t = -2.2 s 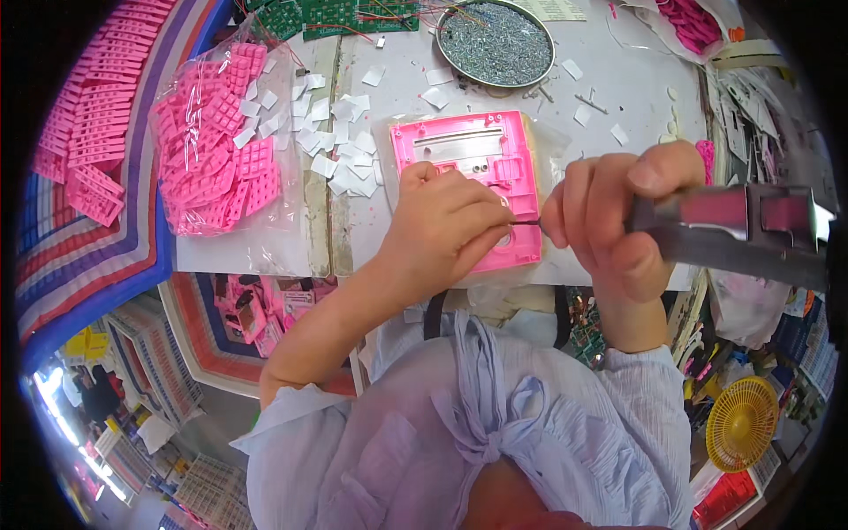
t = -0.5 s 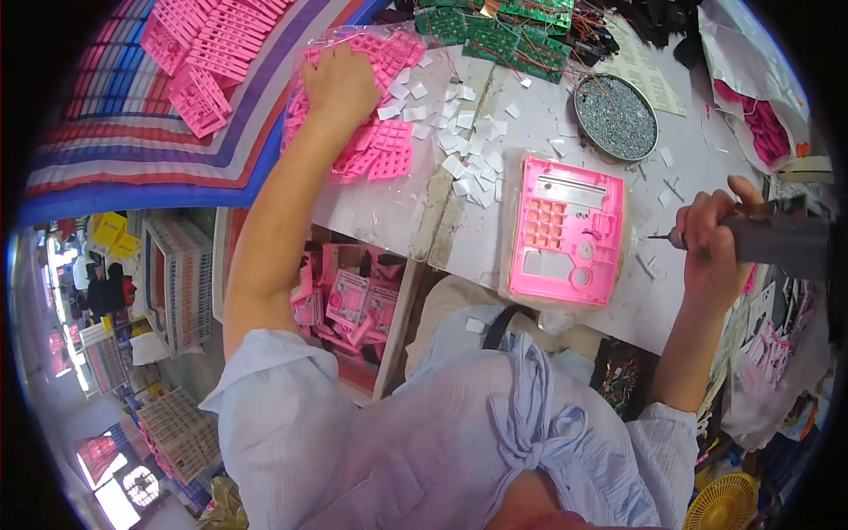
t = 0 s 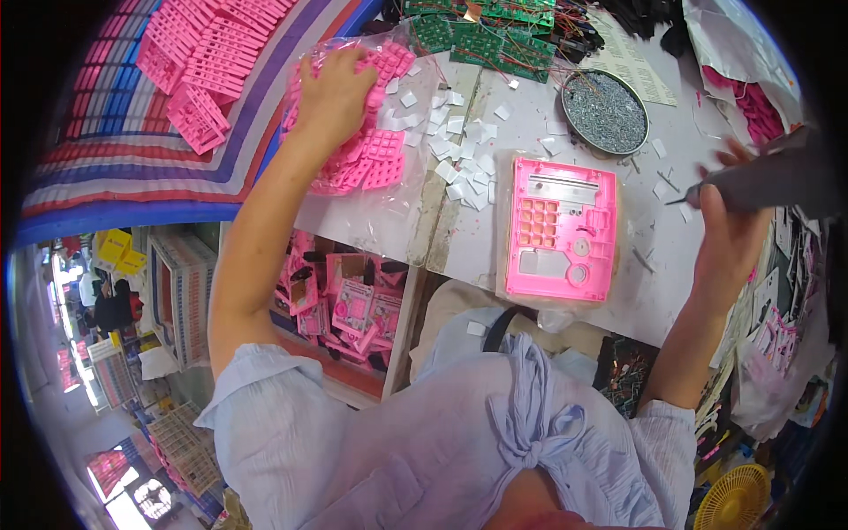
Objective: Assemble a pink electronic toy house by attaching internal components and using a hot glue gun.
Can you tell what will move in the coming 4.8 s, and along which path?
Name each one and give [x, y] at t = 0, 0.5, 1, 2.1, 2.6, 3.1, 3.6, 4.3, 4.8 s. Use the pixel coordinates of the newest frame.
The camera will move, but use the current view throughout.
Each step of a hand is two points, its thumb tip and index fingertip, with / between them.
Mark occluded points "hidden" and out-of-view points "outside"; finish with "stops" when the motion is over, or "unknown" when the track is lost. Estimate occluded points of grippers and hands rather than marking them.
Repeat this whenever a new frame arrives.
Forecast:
grey electric screwdriver: [762, 182] [774, 92] stops
pink button keypad: hidden [518, 312] [539, 225] stops
brown-backed circuit board with wires: hidden hidden hidden [467, 31] [490, 130] [410, 34] [349, 39] [448, 135] [492, 194]
small green circuit board: hidden hidden hidden [524, 65] [498, 84] [466, 110] [480, 67] stops
left hand: [361, 96]/[368, 76] [520, 337]/[558, 286] [470, 255]/[477, 202] [500, 48]/[485, 49] [493, 163]/[494, 153] [389, 45]/[398, 28] [319, 56]/[344, 28] [406, 144]/[438, 118] [457, 200]/[475, 157]
right hand: [716, 183]/[761, 154] [533, 306]/[523, 286] [540, 213]/[542, 195] [533, 297]/[537, 219] [526, 117]/[508, 111] [504, 47]/[484, 53] [534, 125]/[528, 115] [525, 209]/[519, 196] [530, 218]/[497, 162]

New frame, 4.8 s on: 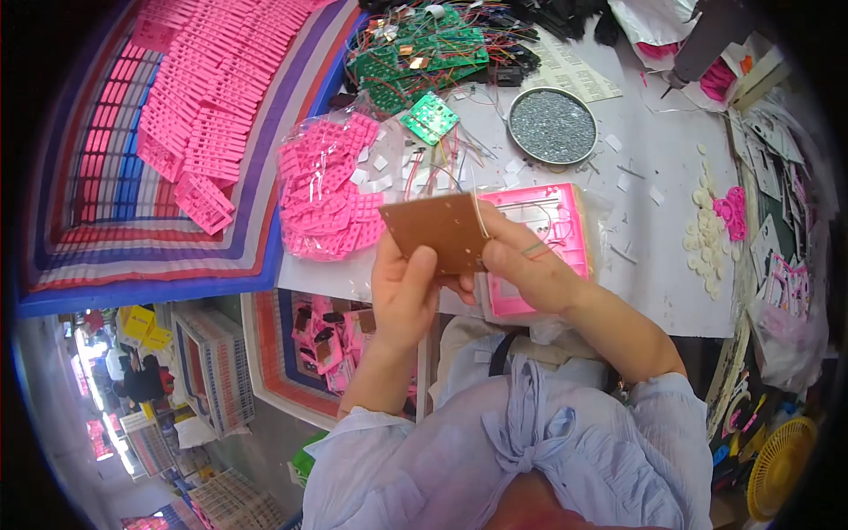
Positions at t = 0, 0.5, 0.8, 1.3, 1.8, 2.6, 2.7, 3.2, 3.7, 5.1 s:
grey electric screwdriver: [709, 37] [709, 37] [709, 37] [709, 37] [709, 37] [709, 37] [709, 37] [689, 83] [667, 123] [609, 189]
brown-backed circuit board with wires: [436, 236] [514, 276] [521, 344] [540, 280] [512, 244] [512, 247] [517, 243] [498, 248] hidden [516, 245]
small copper-colored wired piece: hidden hidden hidden [521, 333] [522, 302] stops
left hand: [417, 246]/[429, 207] [493, 286]/[504, 264] [514, 353]/[526, 345] [515, 352]/[522, 299] [481, 332]/[481, 290] [514, 320]/[514, 273] [519, 244]/[518, 223] [537, 121]/[529, 123] [554, 273]/[553, 267] [526, 278]/[518, 277]
right hand: [477, 247]/[443, 207] [589, 284]/[594, 285] [676, 349]/[702, 292] [548, 287]/[536, 263] [517, 238]/[499, 214] [527, 293]/[521, 252] [527, 291]/[522, 249] [596, 201]/[595, 148] [651, 93]/[640, 41] [534, 201]/[542, 188]

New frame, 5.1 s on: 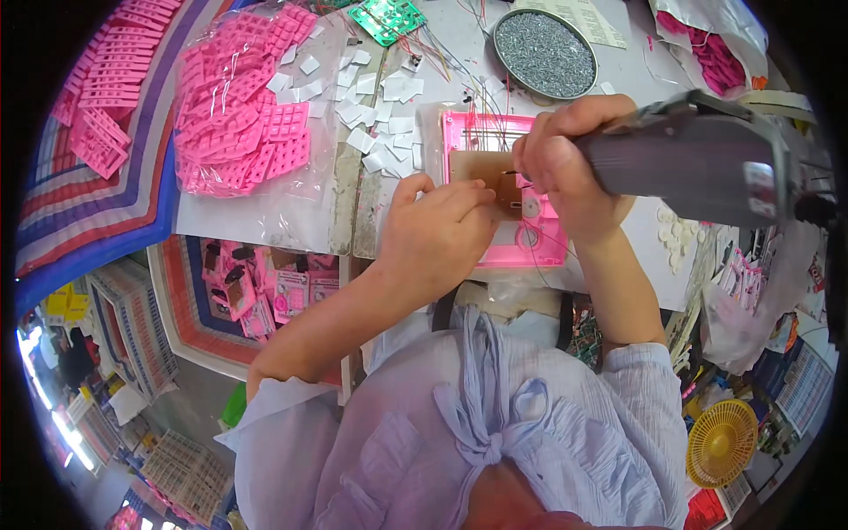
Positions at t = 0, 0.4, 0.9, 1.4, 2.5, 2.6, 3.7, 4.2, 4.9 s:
grey electric screwdriver: [676, 166] [657, 143] [722, 222] [663, 223] [627, 134] [622, 127] hidden hidden [692, 62]
small copper-colored wired piece: [483, 256] [483, 256] [483, 256] [483, 256] hidden hidden [477, 205] [482, 213] [481, 212]
left hand: [488, 225]/[479, 224] [484, 225]/[484, 215] [525, 202]/[529, 183] [531, 46]/[522, 48] [477, 256]/[470, 233] [479, 259]/[472, 237] [464, 222]/[459, 213] [472, 230]/[471, 215] [460, 219]/[461, 206]
right hand: [541, 139]/[557, 125] [531, 152]/[548, 115] [652, 214]/[645, 145] [509, 220]/[537, 185] [465, 139]/[482, 114] [460, 141]/[476, 117] [494, 207]/[492, 193] [497, 215]/[489, 206] [498, 212]/[493, 208]

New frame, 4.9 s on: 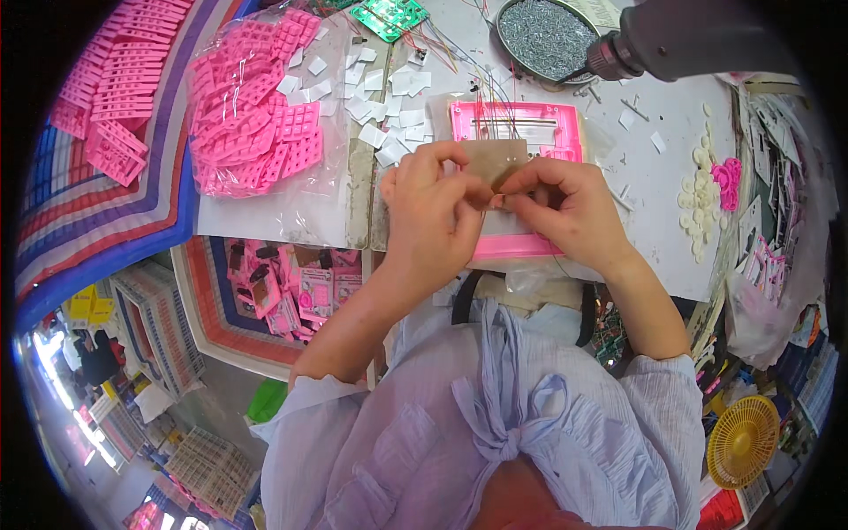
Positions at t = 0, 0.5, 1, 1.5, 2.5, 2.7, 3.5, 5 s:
small copper-colored wired piece: [497, 201] [495, 199] [495, 190] [490, 206] [489, 221] [489, 221] [487, 216] [487, 223]
left hand: [476, 209]/[476, 195] [478, 218]/[477, 210] [482, 216]/[481, 207] [474, 202]/[475, 195] [450, 181]/[448, 150] [446, 243]/[438, 220] [483, 173]/[496, 202] [484, 223]/[491, 207]
right hand: [513, 200]/[508, 197] [511, 200]/[510, 191] [511, 211]/[511, 196] [514, 227]/[516, 218] [520, 256]/[507, 229] [524, 262]/[506, 231] [508, 264]/[495, 227] [554, 253]/[566, 242]

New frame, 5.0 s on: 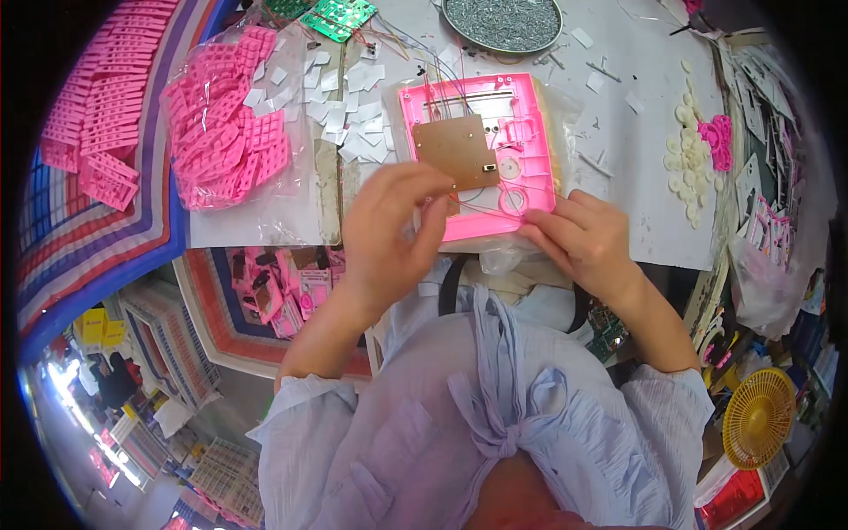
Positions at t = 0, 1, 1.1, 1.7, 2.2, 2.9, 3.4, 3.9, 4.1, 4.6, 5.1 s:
left hand: [445, 205]/[447, 187] [499, 241]/[513, 229] [499, 242]/[515, 230] [499, 252]/[526, 229] [443, 101]/[429, 78] [471, 101]/[480, 82] [448, 102]/[447, 91] [464, 111]/[461, 105] [480, 125]/[478, 119] [481, 125]/[476, 116] [488, 116]/[472, 110]
right hand: [530, 229]/[540, 217] [534, 231]/[543, 224] [537, 232]/[544, 223] [546, 211]/[530, 179] [477, 96]/[486, 98] [506, 105]/[489, 82] [491, 84]/[484, 71] [508, 157]/[511, 150] [517, 178]/[515, 165] [518, 164]/[519, 156] [508, 128]/[513, 112]

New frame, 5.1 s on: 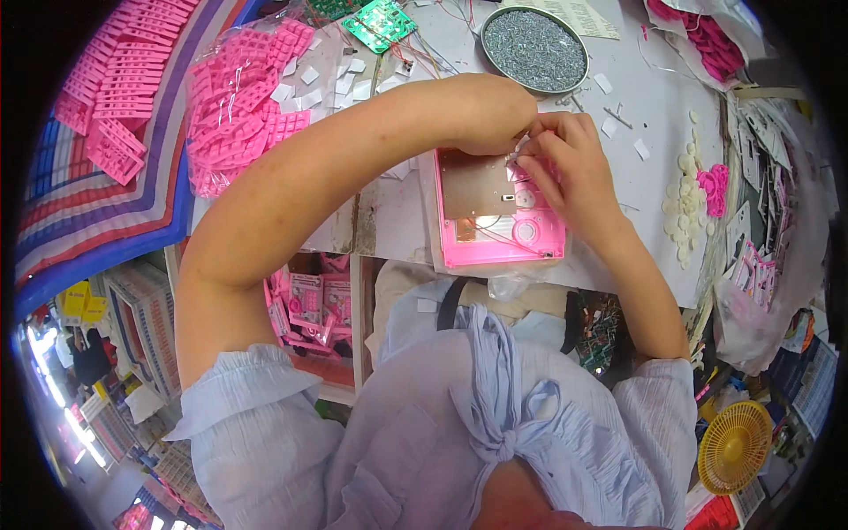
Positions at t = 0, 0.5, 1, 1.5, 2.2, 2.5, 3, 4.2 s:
left hand: [509, 148]/[495, 139] [499, 142]/[493, 137] [510, 149]/[501, 139] [510, 138]/[504, 131] [477, 112]/[467, 98] [480, 131]/[478, 122] [483, 158]/[485, 150] [490, 165]/[491, 156]
right hand: [527, 162]/[534, 148] [525, 168]/[530, 158] [530, 189]/[525, 171] [536, 184]/[523, 165] [534, 127]/[523, 106] [506, 133]/[505, 119] [528, 168]/[515, 133] [535, 234]/[541, 224]

